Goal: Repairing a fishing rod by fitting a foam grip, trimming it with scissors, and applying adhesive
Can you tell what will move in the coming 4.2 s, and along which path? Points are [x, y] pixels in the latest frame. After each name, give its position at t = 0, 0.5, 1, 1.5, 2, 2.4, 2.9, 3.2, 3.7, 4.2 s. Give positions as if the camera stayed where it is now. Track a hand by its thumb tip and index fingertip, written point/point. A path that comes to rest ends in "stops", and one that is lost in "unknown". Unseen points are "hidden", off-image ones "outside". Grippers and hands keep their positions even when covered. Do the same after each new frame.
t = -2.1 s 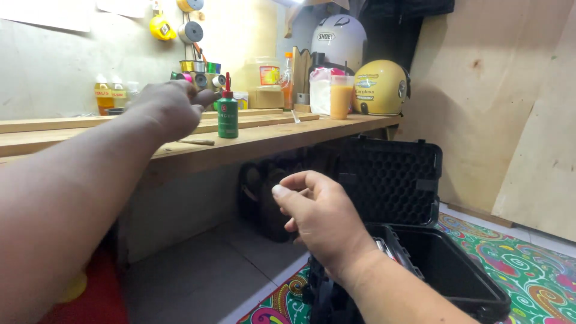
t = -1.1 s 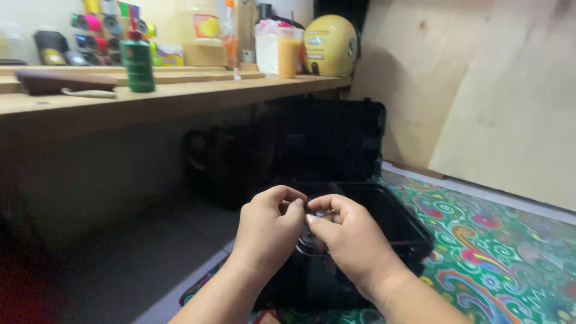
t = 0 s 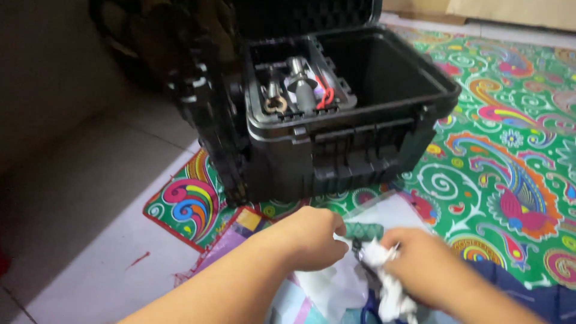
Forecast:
crumpled white tissue: [387, 279] [404, 257] [396, 259] [394, 267] [417, 234] [423, 217] [430, 194] [430, 191] [451, 193] [419, 195]
rolled green scrap: [364, 231] [364, 231] [364, 231] [357, 226] [393, 197] [418, 213] [421, 222] [426, 225] hidden hidden
left hand: [337, 249]/[337, 243] [325, 257]/[327, 239] [333, 253]/[331, 229] [341, 246]/[352, 240] [393, 234]/[393, 216] [423, 258]/[427, 249] [426, 252]/[408, 213] [424, 254]/[413, 220] [376, 258]/[372, 239] [364, 255]/[363, 237]
right hand: [390, 268]/[384, 264] [408, 235]/[396, 226] [386, 243]/[389, 234] [397, 258]/[390, 245] [417, 223]/[411, 203] [421, 189]/[399, 211] [417, 191]/[410, 202] [415, 191]/[411, 204] [437, 205]/[443, 195] [415, 207]/[414, 196]

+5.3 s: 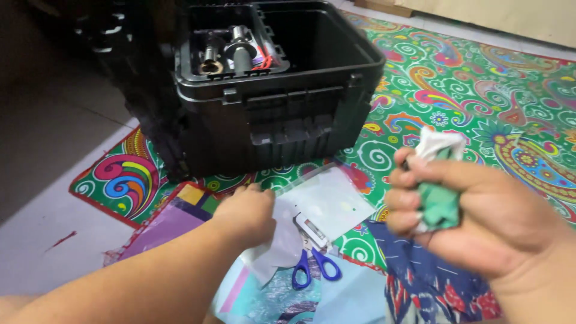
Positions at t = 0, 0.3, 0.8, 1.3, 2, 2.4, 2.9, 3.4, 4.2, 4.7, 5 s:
crumpled white tissue: [439, 146] [404, 156] [403, 156] [403, 152] [391, 157] [386, 158] [384, 153] [360, 169] [437, 149] [367, 165] [370, 164]
rolled green scrap: [438, 203] [403, 206] [403, 200] [400, 194] [392, 198] [388, 199] [390, 191] [377, 208] [444, 187] [381, 206] [383, 204]
left hand: [264, 224]/[265, 205] [266, 215]/[270, 200] [214, 201]/[211, 202] [190, 196]/[185, 193] [210, 204]/[205, 195] [199, 192]/[202, 187] [208, 161]/[214, 164] [372, 196]/[376, 197] [304, 188]/[307, 188] [332, 234]/[297, 217] [327, 238]/[307, 228]
right hand: [418, 166]/[404, 153] [388, 168]/[383, 163] [389, 165]/[376, 162] [388, 161]/[382, 158] [376, 168]/[367, 164] [372, 169]/[364, 165] [387, 135]/[378, 164] [371, 144]/[338, 181] [432, 128]/[454, 159] [367, 143]/[378, 174] [370, 143]/[382, 175]

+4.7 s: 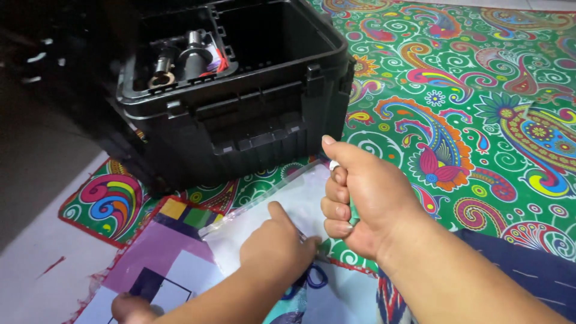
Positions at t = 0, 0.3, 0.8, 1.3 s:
crumpled white tissue: [334, 167] [339, 164] [361, 158] [363, 153]
rolled green scrap: [353, 212] [357, 209] [369, 213] [381, 216]
blue-handled scissors: [309, 278] [309, 278] [318, 271] [304, 214]
small white adhesive tube: [294, 239] [294, 239] [320, 235] [327, 159]
left hand: [315, 240]/[277, 224] [309, 245]/[289, 235] [306, 243]/[301, 239] [306, 179]/[312, 183]
right hand: [333, 141]/[346, 176] [338, 141]/[352, 176] [334, 157]/[346, 184] [338, 150]/[352, 182]

